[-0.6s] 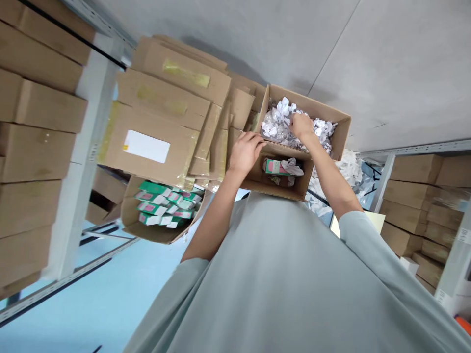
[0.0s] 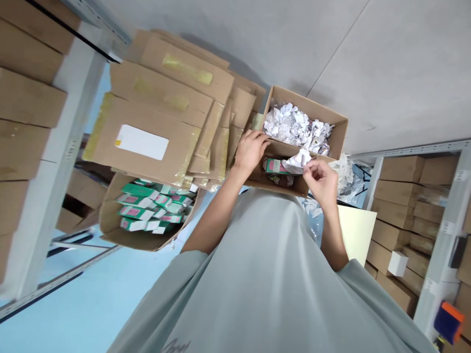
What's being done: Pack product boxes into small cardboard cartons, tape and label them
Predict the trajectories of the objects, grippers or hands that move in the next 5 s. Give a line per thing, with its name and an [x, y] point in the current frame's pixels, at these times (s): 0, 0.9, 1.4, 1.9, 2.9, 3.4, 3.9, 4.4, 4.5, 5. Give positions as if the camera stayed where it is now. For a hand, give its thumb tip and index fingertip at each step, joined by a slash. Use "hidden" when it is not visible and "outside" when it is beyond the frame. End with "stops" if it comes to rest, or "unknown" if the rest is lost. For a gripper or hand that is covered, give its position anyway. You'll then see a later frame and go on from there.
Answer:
small cardboard carton: [277, 168] [284, 175] [362, 251] [378, 287] [366, 271] stops
crumpled white paper wad: [297, 161] [297, 177] [365, 258] [375, 295] hidden hidden hidden hidden hidden hidden
orange and blue tape dispenser: [448, 322] [448, 322] [448, 322] [448, 322] [448, 322] [448, 322] [448, 322] [441, 312] [440, 311] [438, 316]
left hand: [268, 143]/[271, 140] [245, 174]/[243, 174] [343, 224]/[341, 223] [377, 261]/[375, 259] [369, 260]/[367, 258] [368, 258]/[372, 246] [367, 255]/[379, 244] [444, 315]/[470, 322] [438, 311]/[462, 316] [420, 304]/[417, 296]
right hand: [304, 166]/[303, 168] [313, 198]/[311, 201] [363, 279]/[357, 281] [362, 307]/[357, 305] [360, 292]/[358, 294] unknown

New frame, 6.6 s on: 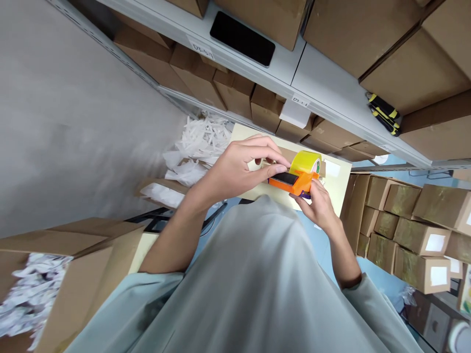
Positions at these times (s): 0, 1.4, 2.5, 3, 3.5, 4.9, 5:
orange and blue tape dispenser: [297, 175] [295, 169] [291, 167] [317, 174] [354, 188] [355, 125] [352, 106]
left hand: [292, 168]/[288, 169] [253, 158]/[254, 159] [265, 160]/[262, 162] [267, 163]/[262, 165] [263, 163]/[259, 163] [353, 141]/[354, 145] [354, 127]/[356, 131]
right hand: [292, 195]/[295, 191] [299, 178]/[305, 182] [291, 176]/[301, 182] [317, 185]/[320, 186] [354, 194]/[356, 193] [352, 138]/[357, 127] [351, 121]/[354, 109]

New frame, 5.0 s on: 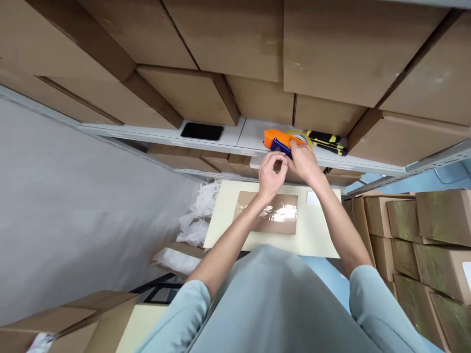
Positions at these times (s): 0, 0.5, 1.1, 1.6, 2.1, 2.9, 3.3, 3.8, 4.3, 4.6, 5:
orange and blue tape dispenser: [286, 143] [274, 137] [274, 136] [274, 136] [274, 136] [274, 136] [275, 136] [293, 226] [285, 321] outside outside
left hand: [283, 161]/[286, 163] [239, 186]/[243, 188] [257, 211]/[244, 209] [242, 208]/[244, 206] [229, 223]/[234, 216] [227, 191]/[229, 193] [263, 196]/[265, 199] [287, 245]/[284, 238] [270, 352]/[264, 324] outside outside
right hand: [286, 156]/[289, 145] [278, 158]/[282, 138] [280, 209]/[305, 203] [293, 212]/[302, 212] [280, 231]/[288, 232] [284, 179]/[288, 167] [280, 147]/[279, 135] [289, 243]/[286, 227] [281, 349]/[279, 313] outside outside

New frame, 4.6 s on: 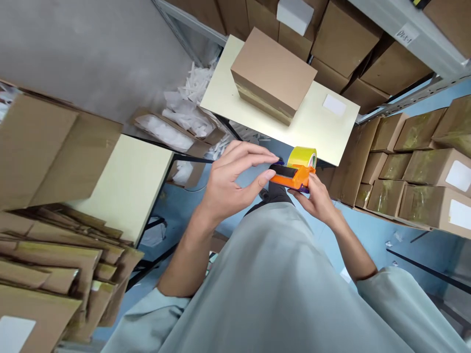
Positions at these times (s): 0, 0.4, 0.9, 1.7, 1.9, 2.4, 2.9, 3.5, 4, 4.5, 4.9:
orange and blue tape dispenser: [294, 171] [301, 184] [308, 181] [310, 186] [313, 188] [318, 200] [316, 186] [310, 135] [307, 134] [304, 136] [296, 135]
left hand: [275, 169]/[278, 161] [272, 199]/[277, 189] [265, 199]/[278, 194] [268, 202]/[279, 194] [263, 204]/[286, 207] [263, 210]/[270, 212] [230, 193]/[236, 191] [271, 117]/[271, 121] [273, 114]/[265, 116] [286, 93]/[274, 96] [273, 92]/[262, 90]
right hand: [290, 190]/[289, 182] [302, 197]/[294, 196] [310, 191]/[301, 191] [311, 197]/[302, 198] [312, 199]/[306, 203] [307, 206]/[309, 206] [314, 199]/[313, 199] [306, 144]/[310, 141] [302, 141]/[305, 141] [304, 143]/[301, 143] [298, 145]/[292, 144]

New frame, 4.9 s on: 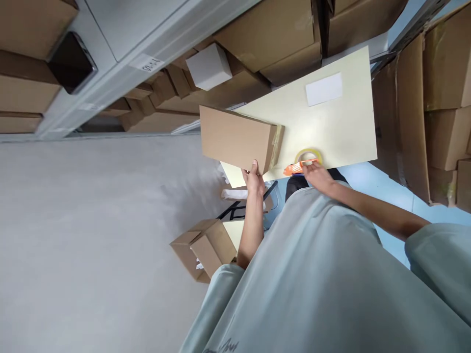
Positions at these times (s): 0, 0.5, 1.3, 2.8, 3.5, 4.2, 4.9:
small cardboard carton: [241, 139] [240, 141] hidden [244, 156] [255, 169] stops
orange and blue tape dispenser: [303, 164] [310, 106] [278, 171] [302, 167] [326, 147] [313, 147] [325, 134]
right hand: [312, 173]/[307, 171] [311, 116]/[308, 111] [285, 176]/[277, 173] [311, 170]/[303, 166] [334, 153]/[322, 148] [318, 154]/[311, 147] [334, 137]/[328, 137]

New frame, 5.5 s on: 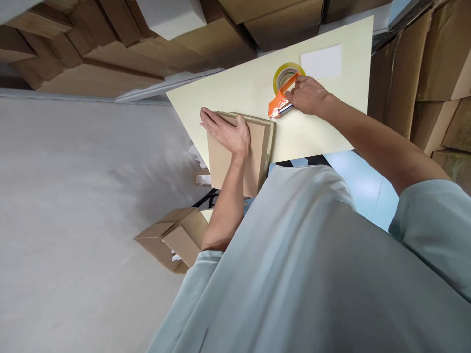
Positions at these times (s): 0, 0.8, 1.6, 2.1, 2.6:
small cardboard carton: [240, 153] [214, 158] [199, 164] [161, 191] [172, 180]
orange and blue tape dispenser: [286, 91] [280, 148] [274, 118] hidden hidden
left hand: [236, 117]/[204, 104] [247, 136]/[222, 111] [244, 133]/[221, 110] unknown
right hand: [289, 95]/[293, 98] [284, 155]/[281, 151] [263, 131]/[278, 113] unknown

